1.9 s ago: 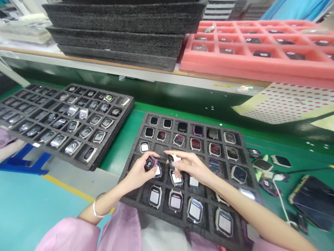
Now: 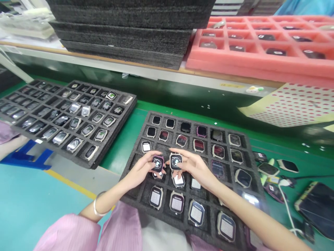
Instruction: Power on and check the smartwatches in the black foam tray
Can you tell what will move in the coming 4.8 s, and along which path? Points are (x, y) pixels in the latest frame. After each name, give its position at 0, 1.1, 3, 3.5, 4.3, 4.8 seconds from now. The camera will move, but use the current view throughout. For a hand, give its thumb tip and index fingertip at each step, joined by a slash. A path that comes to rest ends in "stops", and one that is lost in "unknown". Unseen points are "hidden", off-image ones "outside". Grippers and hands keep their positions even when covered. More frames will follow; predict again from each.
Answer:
purple smartwatch: (157, 163) (148, 162) hidden hidden hidden hidden
silver smartwatch: (176, 161) (162, 149) (155, 153) stops
silver smartwatch: hidden hidden (204, 177) (208, 174) (215, 168) (205, 165)
purple smartwatch: (218, 169) (218, 169) (218, 169) (223, 168) (234, 166) (234, 172)
left hand: (157, 163)/(162, 153) (151, 163)/(153, 153) (208, 184)/(205, 178) unknown
right hand: (176, 163)/(169, 149) (161, 155)/(157, 142) (238, 188)/(240, 186) (215, 177)/(223, 184) (246, 167)/(230, 154) (244, 173)/(228, 160)

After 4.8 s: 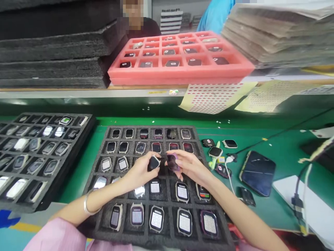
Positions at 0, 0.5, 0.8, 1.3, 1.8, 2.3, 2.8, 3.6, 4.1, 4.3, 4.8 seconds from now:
right hand: (175, 161)/(167, 152) (174, 160)/(166, 152) (173, 164)/(166, 153) (173, 165)/(165, 154) (172, 166)/(163, 153) (172, 167)/(162, 155) (171, 168)/(163, 154) (172, 167)/(163, 155) (173, 163)/(165, 149) (174, 159)/(167, 148) (176, 158)/(170, 145)

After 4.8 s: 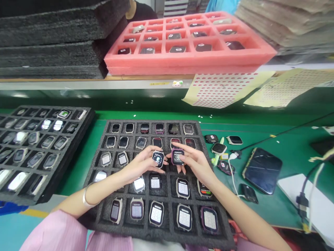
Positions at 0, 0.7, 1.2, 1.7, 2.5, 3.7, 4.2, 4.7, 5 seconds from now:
silver smartwatch: (158, 159) (157, 157) (156, 157) (157, 156) (162, 174) stops
purple smartwatch: (177, 157) (179, 158) (176, 162) (178, 172) stops
silver smartwatch: hidden hidden hidden (198, 166) (198, 164) (208, 177) (212, 170) (182, 152) (173, 152)
silver smartwatch: (111, 142) (111, 142) (111, 142) (111, 142) hidden hidden hidden (141, 152) (139, 149)
left hand: (158, 162)/(162, 150) (160, 157)/(159, 150) (163, 156)/(160, 151) (164, 163)/(160, 149) (132, 147)/(131, 136) unknown
right hand: (178, 154)/(172, 141) (178, 166)/(173, 147) (177, 168)/(171, 153) (193, 161)/(193, 160) (194, 162)/(195, 157) (204, 176)/(206, 169) (216, 172)/(204, 159) (183, 160)/(171, 139) (177, 151)/(166, 139)

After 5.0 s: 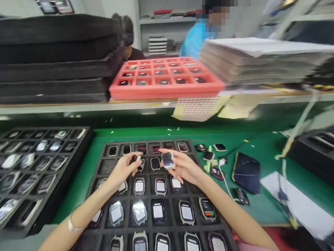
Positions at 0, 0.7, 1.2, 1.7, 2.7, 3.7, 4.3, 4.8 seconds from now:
silver smartwatch: (168, 160) (162, 163) (162, 165) stops
left hand: (143, 159)/(144, 153) (140, 164)/(139, 151) (140, 166)/(142, 156) (141, 167)/(142, 156) (139, 166)/(140, 155) (139, 166)/(140, 155) (142, 167)/(144, 158) (142, 169)/(146, 158)
right hand: (171, 159)/(161, 149) (162, 163)/(155, 152) (161, 166)/(155, 158) (162, 169)/(154, 159) (162, 168)/(155, 158) (163, 167)/(155, 155) stops

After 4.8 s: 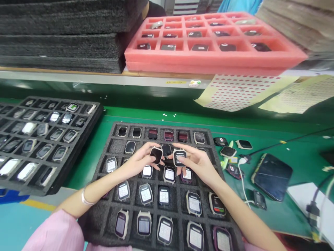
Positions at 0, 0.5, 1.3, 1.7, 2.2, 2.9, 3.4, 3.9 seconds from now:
silver smartwatch: (180, 158) (208, 174) (210, 178) stops
silver smartwatch: hidden (204, 156) (212, 156) (183, 145) (176, 152) (174, 157) (173, 159) (173, 160)
right hand: (178, 158)/(173, 143) (206, 184)/(200, 165) (205, 153)/(208, 153) (186, 145)/(179, 132) (181, 151)/(170, 140) (180, 160)/(168, 145) (177, 161)/(166, 148) (176, 162)/(165, 149)

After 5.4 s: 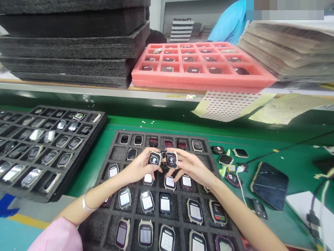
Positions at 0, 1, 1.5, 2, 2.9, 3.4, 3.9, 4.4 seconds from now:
silver smartwatch: (154, 159) (155, 159) (155, 160) (155, 161) (147, 152) (150, 156) (154, 158) (151, 158)
silver smartwatch: (171, 160) (175, 160) (202, 162) (204, 162) (205, 165) stops
silver smartwatch: hidden hidden (184, 160) (184, 160) (185, 163) (174, 157) (175, 160) (171, 156)
left hand: (158, 165)/(160, 152) (157, 161)/(161, 152) (160, 161)/(162, 152) (160, 160)/(160, 154) (153, 154)/(151, 144) unknown
right hand: (176, 162)/(166, 149) (174, 161)/(169, 146) (198, 167)/(196, 154) (199, 164)/(197, 149) (180, 164)/(181, 164) (178, 163)/(167, 143) (180, 165)/(166, 148) (174, 156)/(165, 145)

